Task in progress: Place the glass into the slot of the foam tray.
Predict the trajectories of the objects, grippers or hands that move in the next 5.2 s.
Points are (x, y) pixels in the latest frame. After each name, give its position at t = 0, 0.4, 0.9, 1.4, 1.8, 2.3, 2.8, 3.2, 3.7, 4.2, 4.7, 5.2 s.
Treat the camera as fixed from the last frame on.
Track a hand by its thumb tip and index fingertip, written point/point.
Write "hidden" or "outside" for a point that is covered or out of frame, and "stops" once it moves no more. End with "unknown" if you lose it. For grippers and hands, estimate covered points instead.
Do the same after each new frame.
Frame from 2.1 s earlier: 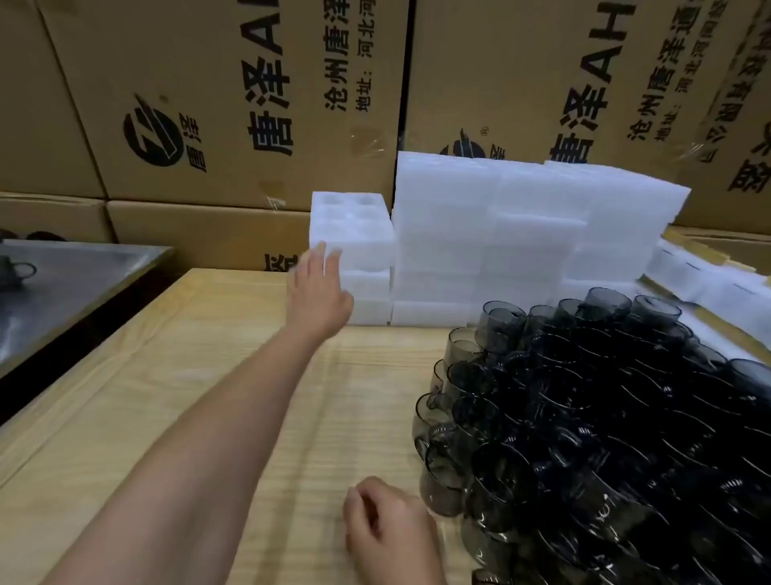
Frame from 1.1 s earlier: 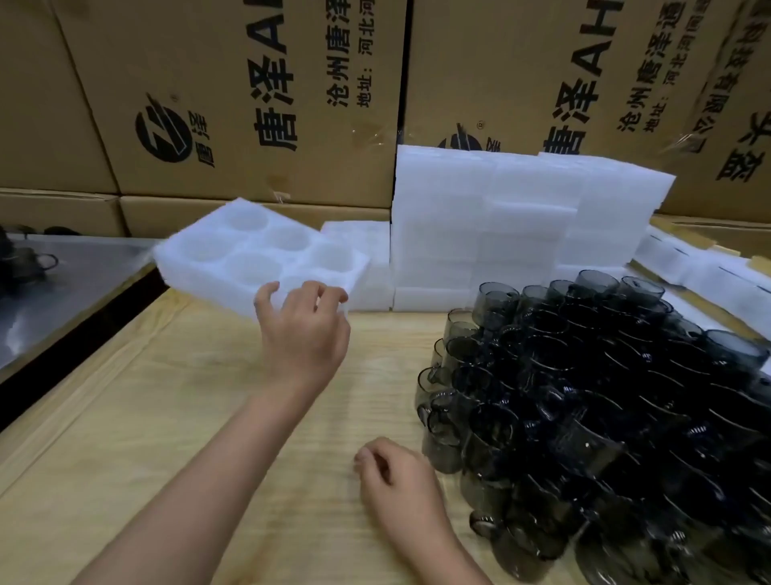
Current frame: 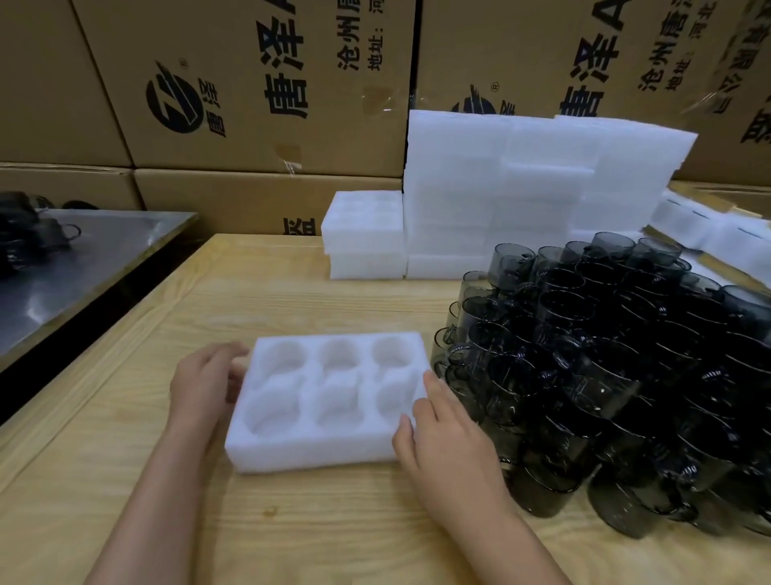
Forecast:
white six-slot foam tray: (333, 399) (350, 403) (347, 409) (343, 409) (342, 409) (338, 409) stops
smoky glass mug: hidden hidden (507, 334) (395, 345) (396, 352) (385, 365) (386, 356) (388, 368) stops
smoky glass mug: hidden hidden hidden hidden hidden hidden hidden (527, 381) (410, 367) (394, 403) (390, 415) (388, 421)
left hand: (240, 346)/(250, 354) (284, 364)/(288, 333) (273, 372)/(284, 334) (269, 372)/(283, 335) stops
right hand: (403, 432)/(417, 431) (464, 368)/(473, 359) (491, 339)/(480, 332) (424, 340)/(414, 346) (432, 349)/(421, 353) (369, 359)/(373, 317) (353, 372)/(369, 329) (489, 398)/(509, 395) (415, 371)/(420, 371) (405, 416)/(411, 425) (392, 417)/(403, 421) (356, 364)/(365, 327)

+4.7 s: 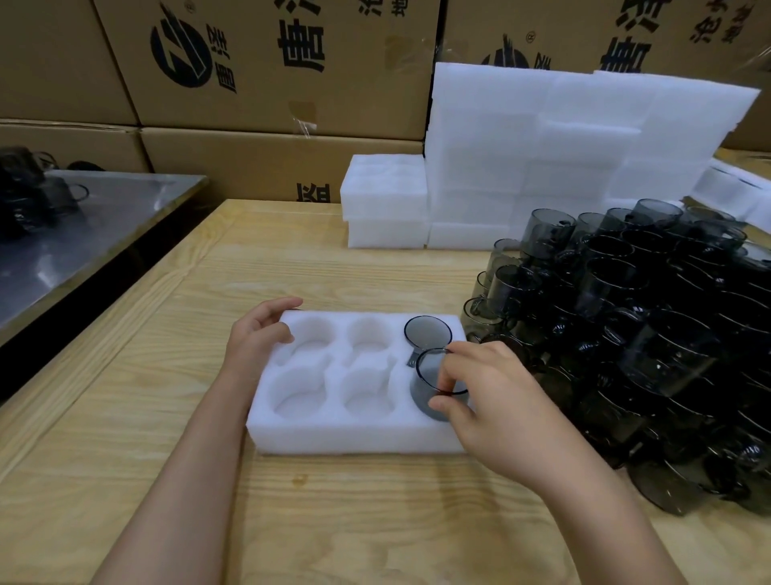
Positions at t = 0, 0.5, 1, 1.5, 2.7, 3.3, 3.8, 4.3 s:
white six-slot foam tray: (364, 381) (361, 380) (359, 379) (363, 381) (377, 389) stops
smoky glass mug: hidden hidden hidden (507, 351) (371, 330) (371, 328) (372, 338) (374, 339)
left hand: (291, 339)/(303, 303) (290, 338)/(306, 303) (286, 341)/(303, 304) (280, 342)/(295, 305) (291, 347)/(312, 308) (292, 348)/(314, 308) (310, 329)/(326, 307) (358, 324)/(369, 297)
right hand: (427, 387)/(441, 392) (388, 332)/(394, 294) (378, 348)/(385, 316) (489, 358)/(493, 354) (370, 326)/(383, 331) (371, 326)/(347, 284) (375, 349)/(347, 317) (387, 321)/(375, 294)

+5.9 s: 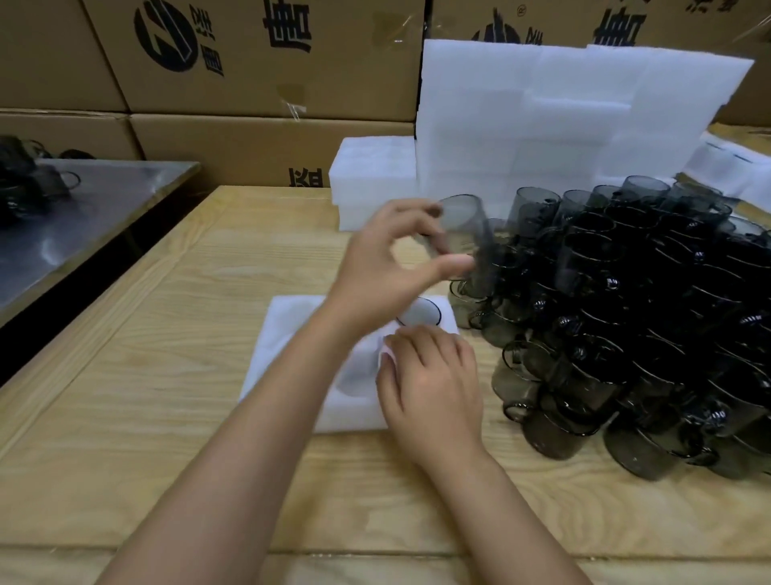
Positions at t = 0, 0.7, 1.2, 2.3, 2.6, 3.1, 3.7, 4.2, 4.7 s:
smoky glass mug: (460, 232) (297, 303) (299, 308) stops
smoky glass mug: hidden hidden hidden (578, 375) (577, 385) (403, 348) (353, 351) (354, 357) (356, 361)
left hand: (467, 264)/(448, 255) (322, 321)/(304, 303) (279, 308)/(278, 279) (285, 310)/(296, 284) (286, 309)/(297, 284) (287, 308)/(297, 284) (287, 307)/(299, 285) (288, 309)/(302, 285) (292, 305)/(297, 280)
right hand: (391, 353)/(395, 347) (392, 353)/(389, 350) (297, 306)/(293, 304) (555, 348)/(601, 328) (572, 408)/(595, 390) (402, 376)/(420, 371) (317, 379)/(356, 336) (317, 382)/(358, 355) (367, 342)/(385, 287)

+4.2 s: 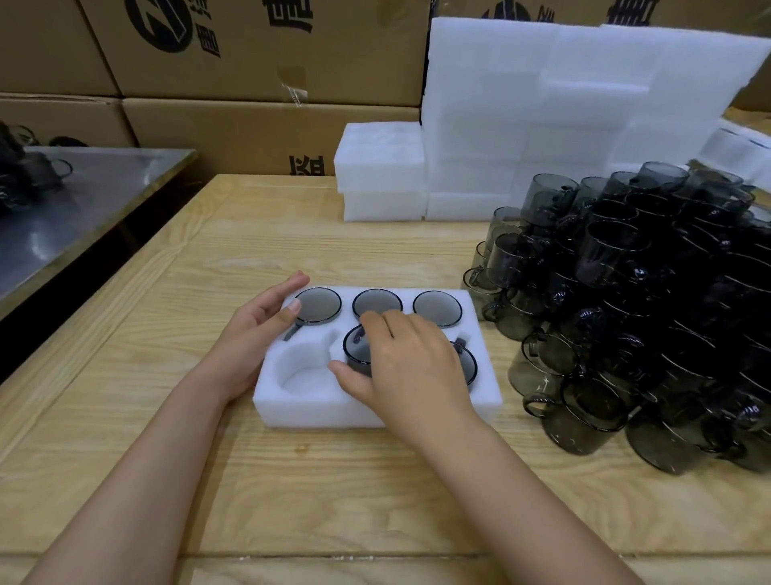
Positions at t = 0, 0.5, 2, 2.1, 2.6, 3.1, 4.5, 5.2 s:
smoky glass mug: (370, 352) (374, 357) (383, 367) stops
smoky glass mug: (583, 415) (583, 415) (583, 415) (583, 415) (583, 423) (558, 467) (303, 358) (311, 367)
left hand: (298, 302)/(311, 277) (302, 298)/(306, 272) (377, 309)/(372, 270) (362, 291)/(358, 262) (290, 294)/(297, 277) (281, 314)/(301, 282) (308, 316)/(306, 279) (331, 328)/(309, 281)
right hand: (331, 378)/(373, 350) (386, 337)/(401, 278) (393, 317)/(398, 281) (393, 310)/(400, 290) (597, 479)/(598, 451) (516, 485)/(536, 415) (257, 398)/(309, 341) (417, 343)/(434, 285)

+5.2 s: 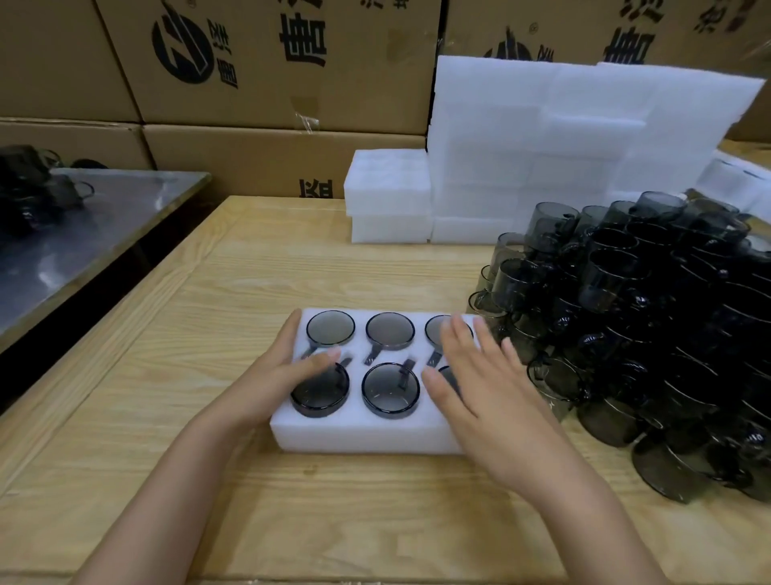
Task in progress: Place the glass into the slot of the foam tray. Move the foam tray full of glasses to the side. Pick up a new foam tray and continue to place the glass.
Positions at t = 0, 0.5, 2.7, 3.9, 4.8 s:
white six-slot foam tray: (389, 379) (249, 197) stops
white six-slot foam tray: (389, 182) (389, 182) (394, 167) (386, 351) (411, 380)
smoky glass mug: (320, 388) (316, 383) (213, 188) stops
left hand: (342, 350)/(319, 303) (435, 407)/(439, 339) (375, 214)/(383, 176) (314, 273)/(322, 259) (329, 328)/(332, 308)
right hand: (426, 367)/(441, 310) (446, 381)/(437, 326) (349, 429)/(378, 385) (431, 351)/(433, 326) (596, 272)/(610, 252)

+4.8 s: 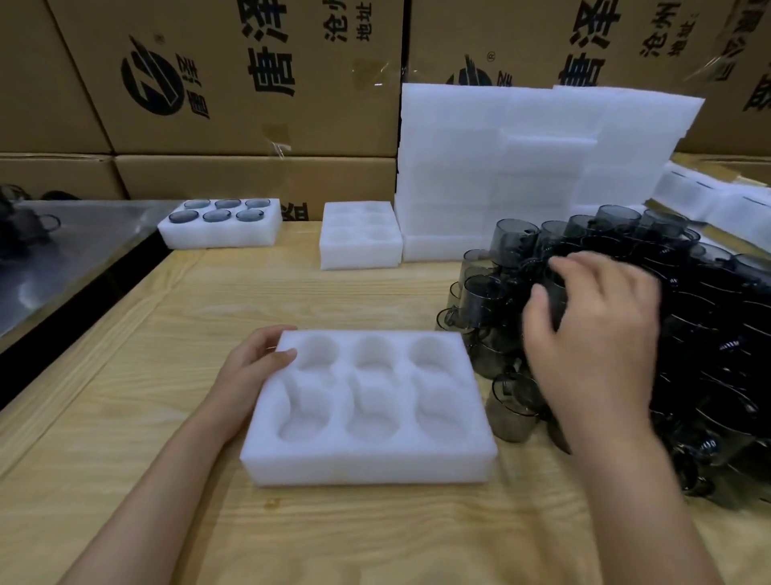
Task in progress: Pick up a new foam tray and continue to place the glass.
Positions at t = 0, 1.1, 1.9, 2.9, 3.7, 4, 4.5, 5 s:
white six-slot foam tray: (369, 404) (360, 417) (365, 404) stops
smoky glass mug: (565, 296) (428, 353) (418, 347) stops
smoky glass mug: (481, 302) (481, 302) (481, 302) (478, 301) (366, 332) (364, 342) (360, 348) (364, 350)
right hand: (545, 288)/(559, 267) (427, 355)/(434, 362) (384, 352)/(394, 313) (476, 302)/(488, 288) (333, 307)/(362, 301) (327, 323)/(358, 312) (329, 331)/(358, 321) (305, 355)/(324, 311)

